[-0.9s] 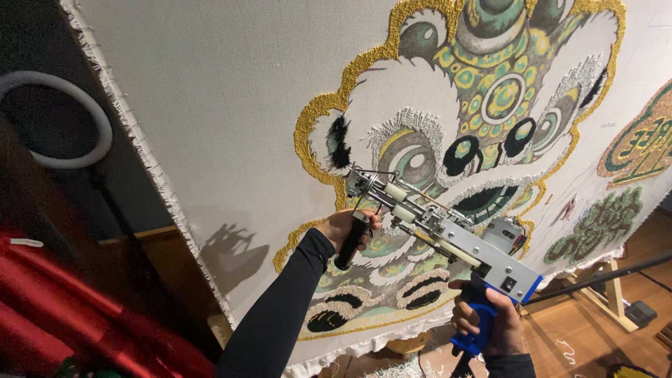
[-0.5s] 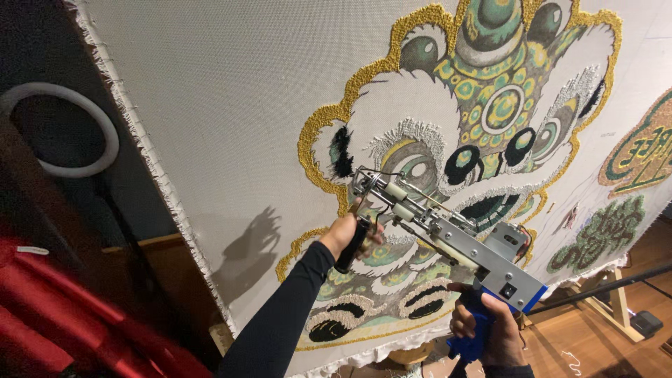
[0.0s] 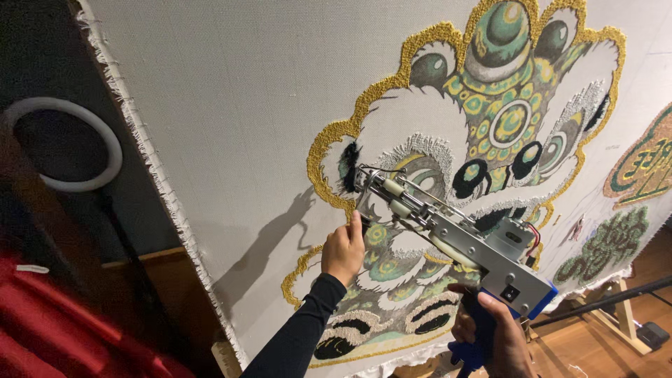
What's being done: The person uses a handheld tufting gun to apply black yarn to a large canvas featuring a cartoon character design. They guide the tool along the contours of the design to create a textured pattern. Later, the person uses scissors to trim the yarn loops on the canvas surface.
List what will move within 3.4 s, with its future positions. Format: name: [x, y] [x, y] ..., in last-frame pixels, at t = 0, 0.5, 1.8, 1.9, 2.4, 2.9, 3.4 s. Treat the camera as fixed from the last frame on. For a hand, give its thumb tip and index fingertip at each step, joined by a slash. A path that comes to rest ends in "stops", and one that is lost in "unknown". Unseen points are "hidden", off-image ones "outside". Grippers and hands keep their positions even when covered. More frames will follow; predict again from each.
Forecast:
silver tufting gun with blue handle: [460, 242] [442, 224] [417, 198] [417, 198] [417, 195] [419, 192] [428, 195]
left hand: [357, 214]/[358, 243] [345, 201]/[347, 233] [327, 175]/[325, 206] [327, 174]/[327, 206] [329, 172]/[331, 200] [330, 168]/[332, 196] [334, 170]/[339, 198]
right hand: [482, 297]/[451, 289] [463, 276]/[435, 271] [412, 237]/[403, 248] [413, 236]/[403, 245] [414, 231]/[407, 242] [416, 230]/[407, 239] [428, 233]/[416, 244]

